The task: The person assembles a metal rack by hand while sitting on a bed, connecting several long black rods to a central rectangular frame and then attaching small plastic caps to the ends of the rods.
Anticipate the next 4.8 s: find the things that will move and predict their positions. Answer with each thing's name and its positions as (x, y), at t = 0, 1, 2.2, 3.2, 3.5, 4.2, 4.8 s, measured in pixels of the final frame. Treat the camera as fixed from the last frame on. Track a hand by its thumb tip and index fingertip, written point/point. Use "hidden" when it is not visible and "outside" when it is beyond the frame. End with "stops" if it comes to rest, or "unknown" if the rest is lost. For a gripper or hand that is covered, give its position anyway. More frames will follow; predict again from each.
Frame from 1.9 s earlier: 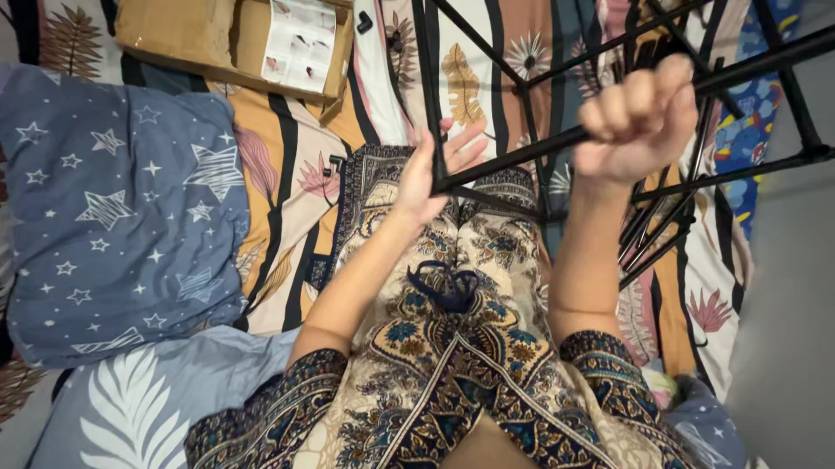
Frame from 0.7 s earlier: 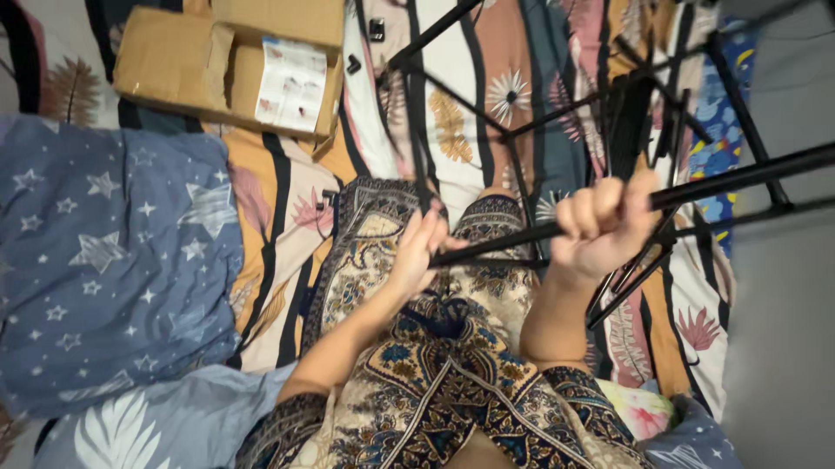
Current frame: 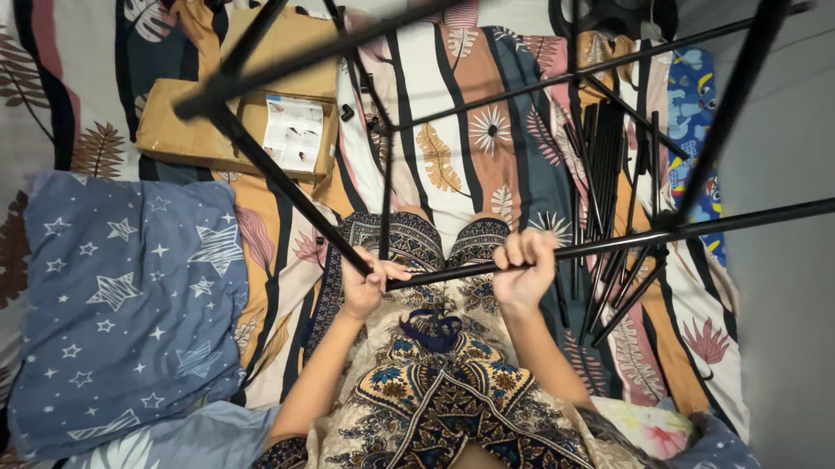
black metal rack frame: (509, 137) (482, 142) (464, 180) (480, 175) (482, 189) (475, 178) (469, 174)
left hand: (374, 276)/(373, 263) (309, 204)/(310, 174) (338, 200)/(357, 168) (325, 178)/(308, 148) (325, 178)/(335, 164) (331, 245)/(340, 245) (242, 164)/(303, 100)
right hand: (539, 237)/(540, 254) (414, 175)/(421, 151) (431, 251)/(462, 236) (437, 240)/(445, 212) (450, 261)/(463, 238) (458, 165)/(465, 167) (436, 186)/(451, 167)

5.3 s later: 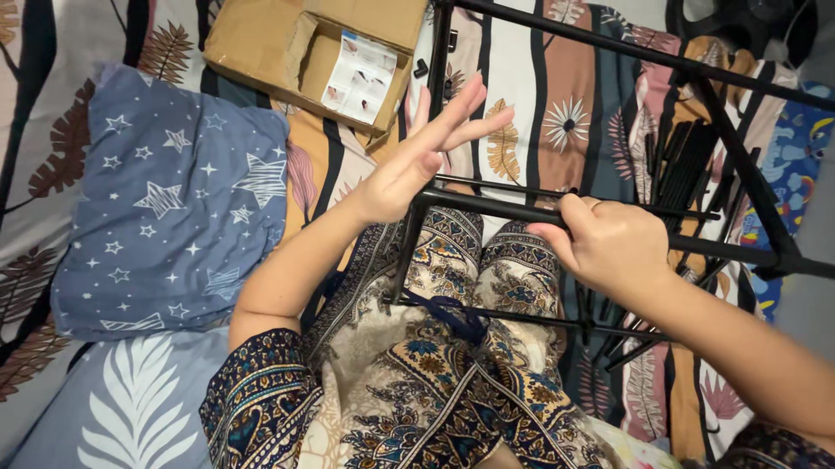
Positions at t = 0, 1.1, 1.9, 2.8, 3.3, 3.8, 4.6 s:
black metal rack frame: (587, 182) (582, 181) (575, 178) (531, 174) (533, 175) (530, 174) (544, 161)
left hand: (439, 157)/(474, 77) (419, 165)/(398, 124) (358, 110)/(390, 133) (370, 54)/(383, 47) (392, 69)/(407, 76) (369, 72)/(382, 85) (377, 91)/(386, 98)
right hand: (528, 228)/(580, 228) (544, 246)/(549, 241) (791, 262)/(763, 211) (587, 316)/(560, 305) (732, 188)/(805, 165) (726, 150)/(757, 130) (725, 174)/(745, 147)

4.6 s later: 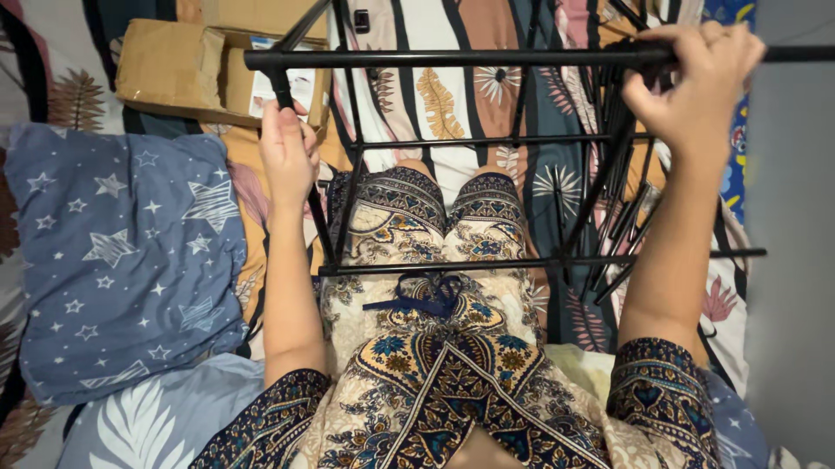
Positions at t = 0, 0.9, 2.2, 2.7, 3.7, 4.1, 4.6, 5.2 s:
black metal rack frame: (470, 130) (496, 142) (512, 155) (518, 87) (513, 68) (510, 68) (512, 56) (592, 31)
left hand: (287, 112)/(301, 116) (293, 141)/(371, 94) (363, 209)/(345, 183) (369, 143)/(362, 138) (412, 81)/(417, 79) (413, 81)/(412, 90) outside outside
right hand: (645, 89)/(654, 57) (425, 197)/(444, 180) (658, 266)/(642, 245) (748, 61)/(762, 43) (641, 116)/(632, 107) (638, 117)/(637, 105) (632, 107)/(624, 99) (468, 70)/(486, 48)

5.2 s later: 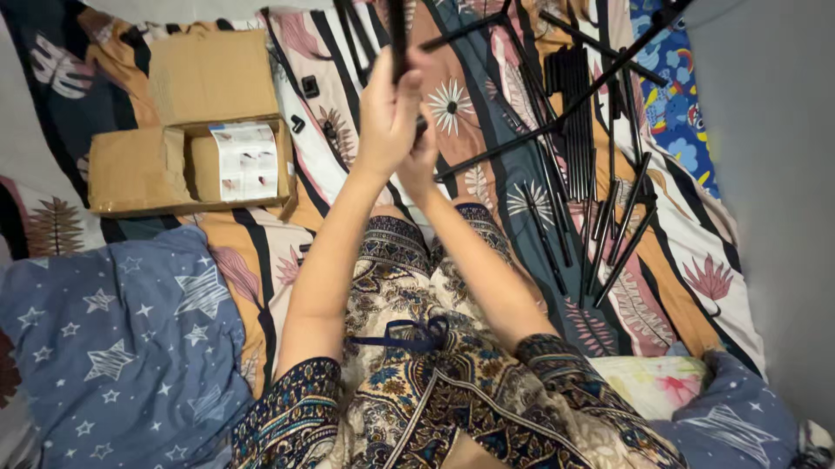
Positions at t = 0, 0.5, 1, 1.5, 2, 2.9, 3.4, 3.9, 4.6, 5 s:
black metal rack frame: (489, 78) (460, 81) (460, 84) (454, 63) (460, 86) (447, 100) (448, 80) (437, 82) (450, 66) (443, 65)
pair of loose black rods: (539, 195) (539, 195) (539, 195) hidden hidden (529, 189) (593, 190) (617, 166) stops
short black rod: hidden hidden hidden hidden hidden (487, 123) (487, 123) (496, 144) hidden hidden
left hand: (419, 74)/(425, 59) (300, 80)/(326, 67) (374, 137)/(364, 120) (369, 130)/(323, 105) (368, 138)/(323, 111) (313, 67)/(272, 36) (309, 32)/outside (295, 47)/(253, 18) (341, 135)/(284, 143) (603, 85)/(582, 58)
right hand: (390, 131)/(402, 107) (643, 16)/(685, 0) (244, 120)/(260, 67) (287, 99)/(321, 102) (297, 125)/(309, 101) (509, 208)/(530, 188) (545, 182)/(564, 170) (494, 159)/(494, 143) outside outside

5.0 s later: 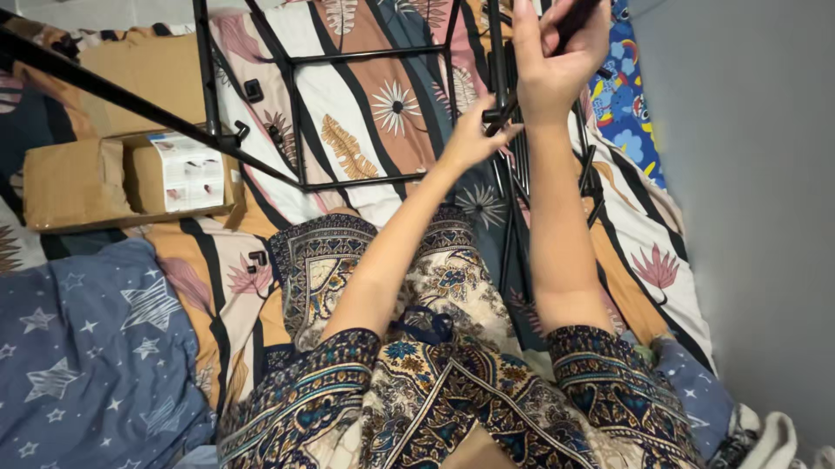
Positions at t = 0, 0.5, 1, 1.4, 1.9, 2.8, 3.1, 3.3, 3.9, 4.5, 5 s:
black metal rack frame: (365, 104) (370, 103) (369, 102) (380, 76) (390, 75) (397, 48) (404, 41) (382, 65) (377, 51) (375, 96) (373, 100)
left hand: (517, 130)/(497, 104) (512, 124)/(500, 136) (522, 125)/(506, 123) (467, 82)/(464, 54) outside outside outside outside (350, 81)/(307, 25) (243, 129)/(244, 106) (246, 131)/(249, 116)
right hand: (521, 3)/(554, 20) (519, 38)/(552, 50) (537, 26)/(559, 16) (679, 50)/(730, 32) outside outside outside outside outside (506, 87)/(499, 95) (516, 97)/(506, 91)

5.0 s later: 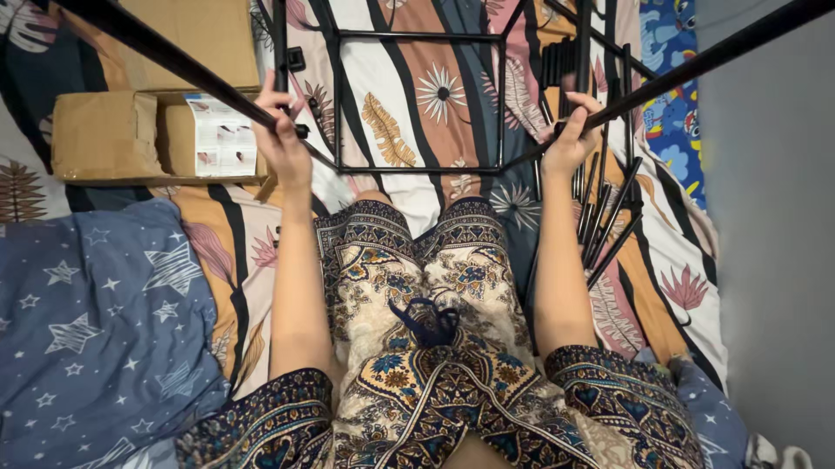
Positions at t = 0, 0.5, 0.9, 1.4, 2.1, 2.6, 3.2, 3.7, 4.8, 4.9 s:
black metal rack frame: (421, 98) (420, 104) (422, 104) (413, 107) (406, 123) (413, 110) (426, 91) (428, 91) (402, 97) (397, 89)
left hand: (280, 122)/(286, 103) (283, 127)/(291, 120) (239, 115)/(249, 78) (214, 89)/(221, 74) (229, 109)/(224, 77) (227, 93)/(228, 70) (238, 87)/(233, 61) (246, 98)/(230, 67) (147, 73)/outside (150, 57)/(176, 15)
right hand: (583, 108)/(572, 99) (573, 113)/(566, 110) (571, 112)/(589, 88) (610, 100)/(588, 97) (605, 100)/(587, 85) (611, 78)/(597, 63) (601, 88)/(595, 73) (597, 94)/(597, 74) (627, 45)/(623, 63) (616, 52)/(621, 73)

